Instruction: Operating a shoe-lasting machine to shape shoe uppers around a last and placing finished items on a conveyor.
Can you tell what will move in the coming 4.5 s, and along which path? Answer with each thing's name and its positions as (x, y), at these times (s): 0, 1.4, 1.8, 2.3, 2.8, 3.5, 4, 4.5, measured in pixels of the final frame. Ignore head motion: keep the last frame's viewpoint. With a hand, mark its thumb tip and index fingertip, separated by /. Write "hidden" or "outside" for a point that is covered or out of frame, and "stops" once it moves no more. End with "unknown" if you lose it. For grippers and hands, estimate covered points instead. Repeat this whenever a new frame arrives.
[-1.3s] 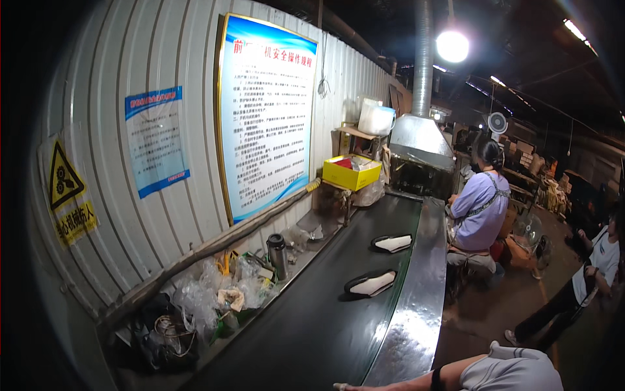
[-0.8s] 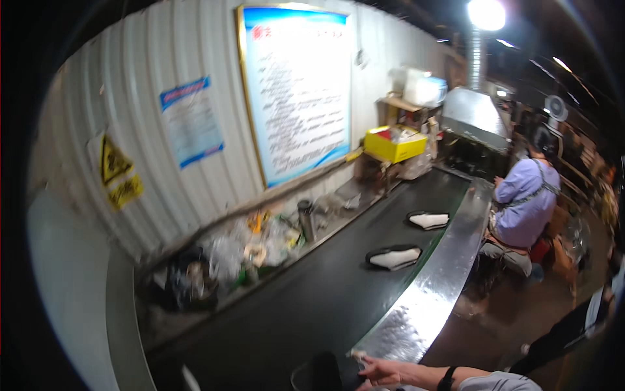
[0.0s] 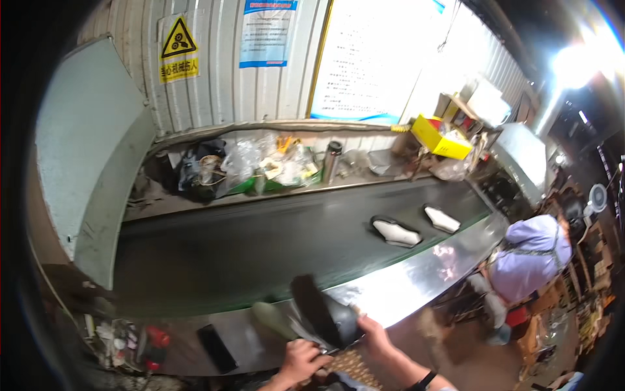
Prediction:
black leather shoe upper: (325, 313) (302, 352) outside hidden hidden hidden hidden hidden
green shoe last: (276, 322) (332, 364) outside hidden hidden hidden hidden hidden
left hand: (318, 353)/(322, 345) (268, 326)/(260, 330) outside unknown
right hand: (363, 322)/(353, 322) (331, 360)/(325, 330) outside unknown

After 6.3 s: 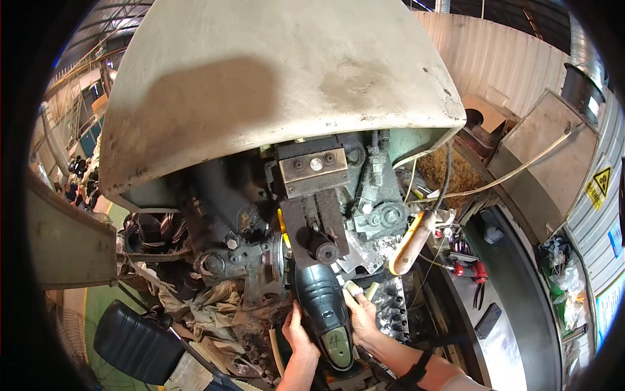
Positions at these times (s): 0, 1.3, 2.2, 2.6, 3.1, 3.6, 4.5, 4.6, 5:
black lasted shoe with tan insole: hidden outside (494, 351) (538, 377) (545, 390) stops
black leather shoe upper: (323, 308) (331, 325) stops
green shoe last: (336, 346) (340, 332) stops
black leather loafer upper: (492, 230) (492, 230) (492, 230) (492, 230) (492, 230) (496, 276) (519, 326) (519, 340) (518, 367)
green shoe last: hidden hidden (525, 236) hidden hidden hidden (483, 244) (500, 258) (524, 329)
left hand: (294, 302)/(305, 303) (197, 385)/(203, 369) (483, 321)/(476, 326) unknown
right hand: (345, 292)/(345, 285) (372, 382)/(372, 364) (506, 370)/(519, 348) (548, 386)/(549, 388) (495, 377)/(501, 372) (520, 331)/(518, 338) (528, 333)/(528, 342) (527, 352)/(524, 357) (516, 389)/(512, 382)

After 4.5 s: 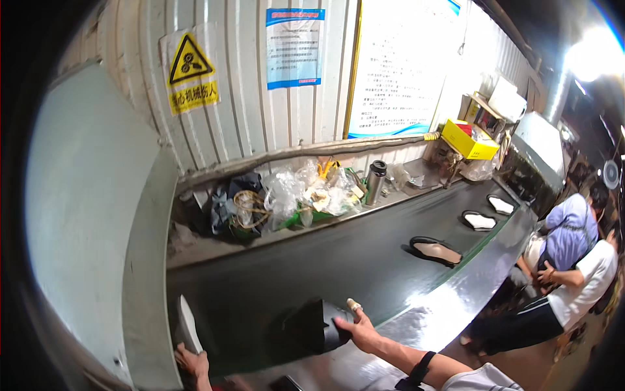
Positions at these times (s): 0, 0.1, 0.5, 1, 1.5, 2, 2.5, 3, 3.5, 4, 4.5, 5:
black leather loafer upper: (317, 326) (341, 329) (383, 326) (370, 370) (365, 367) (376, 372) outside hidden hidden hidden hidden hidden
green shoe last: (189, 326) (207, 337) (333, 366) (403, 382) (396, 379) (410, 381) outside hidden hidden hidden hidden hidden
left hand: (202, 356)/(181, 345) (223, 364)/(210, 350) (368, 383)/(375, 377) (330, 348)/(340, 348) (323, 349)/(319, 352) (344, 355)/(329, 361) outside unknown
right hand: (336, 321)/(349, 301) (368, 324)/(371, 309) (418, 324)/(402, 326) (406, 387)/(406, 381) outside/(393, 366) outside/(399, 372) outside unknown

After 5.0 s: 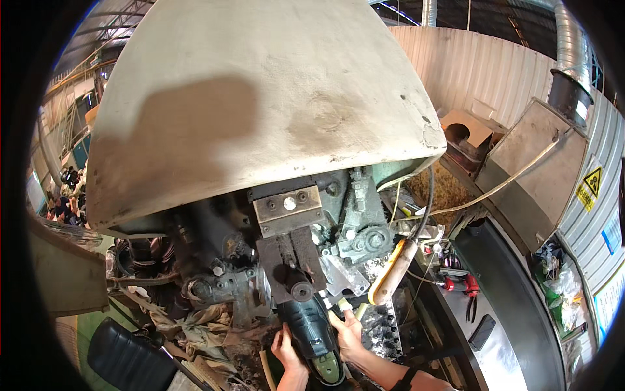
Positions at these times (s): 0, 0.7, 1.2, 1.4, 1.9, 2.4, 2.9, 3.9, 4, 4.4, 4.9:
black leather shoe upper: hidden hidden hidden hidden outside (495, 364) (535, 387) hidden hidden hidden hidden
green shoe last: hidden hidden hidden hidden hidden (513, 374) (536, 390) hidden hidden hidden hidden
black leather loafer upper: hidden hidden hidden hidden hidden (502, 243) (502, 243) (513, 285) (528, 299) (531, 313) (530, 343)
left hand: (282, 325)/(293, 330) (315, 372)/(315, 367) outside/(311, 386) outside (279, 376)/(303, 367) (468, 362)/(465, 366) (468, 355)/(464, 355) (498, 266)/(497, 266) (500, 265)/(499, 265) (491, 265)/(493, 261) (480, 261)/(487, 251)
right hand: (330, 313)/(334, 300) (395, 324)/(406, 318) (381, 323)/(395, 305) (397, 325)/(402, 311) outside (506, 386)/(510, 370) outside (516, 327)/(512, 337) (515, 322)/(511, 336) (522, 338)/(517, 343) (514, 373)/(508, 370)

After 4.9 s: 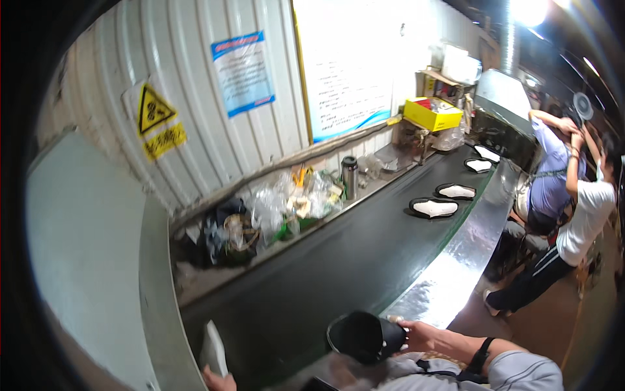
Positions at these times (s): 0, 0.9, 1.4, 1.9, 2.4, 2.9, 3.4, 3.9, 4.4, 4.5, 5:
black leather loafer upper: (365, 336) (395, 351) (380, 353) (399, 358) outside hidden hidden hidden hidden hidden hidden
green shoe last: (214, 350) (424, 348) (406, 361) (429, 360) outside outside hidden hidden hidden hidden hidden
left hand: (224, 371)/(210, 361) (355, 346)/(368, 342) (336, 341)/(330, 345) (369, 349)/(355, 356) outside unknown
right hand: (398, 321)/(388, 326) (443, 355)/(434, 351) (411, 375)/(407, 347) (435, 369)/(425, 354) outside/(378, 390) unknown

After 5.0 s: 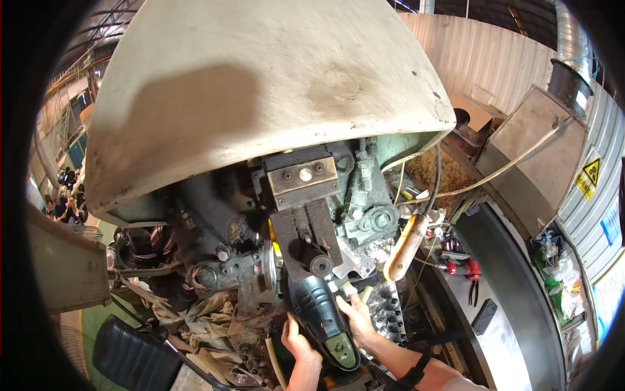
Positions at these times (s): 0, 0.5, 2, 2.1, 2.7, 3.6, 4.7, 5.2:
black leather loafer upper: hidden hidden hidden hidden hidden hidden (508, 344) (539, 375)
green shoe last: hidden hidden hidden hidden hidden hidden (515, 348) (535, 377)
green shoe last: (341, 350) (338, 351) (337, 352) (338, 354) (340, 351) (326, 344) hidden hidden
left hand: (287, 313)/(298, 311) (287, 313)/(297, 314) (289, 319)/(305, 310) (290, 321)/(307, 311) (301, 326)/(315, 326) (320, 381)/(313, 368) (452, 338)/(448, 336) (435, 348)/(430, 346)
right hand: (338, 299)/(340, 286) (335, 302)/(347, 285) (344, 306)/(339, 303) (344, 307)/(335, 305) (345, 312)/(329, 315) (384, 307)/(398, 291) (512, 355)/(511, 346) (541, 386)/(545, 390)

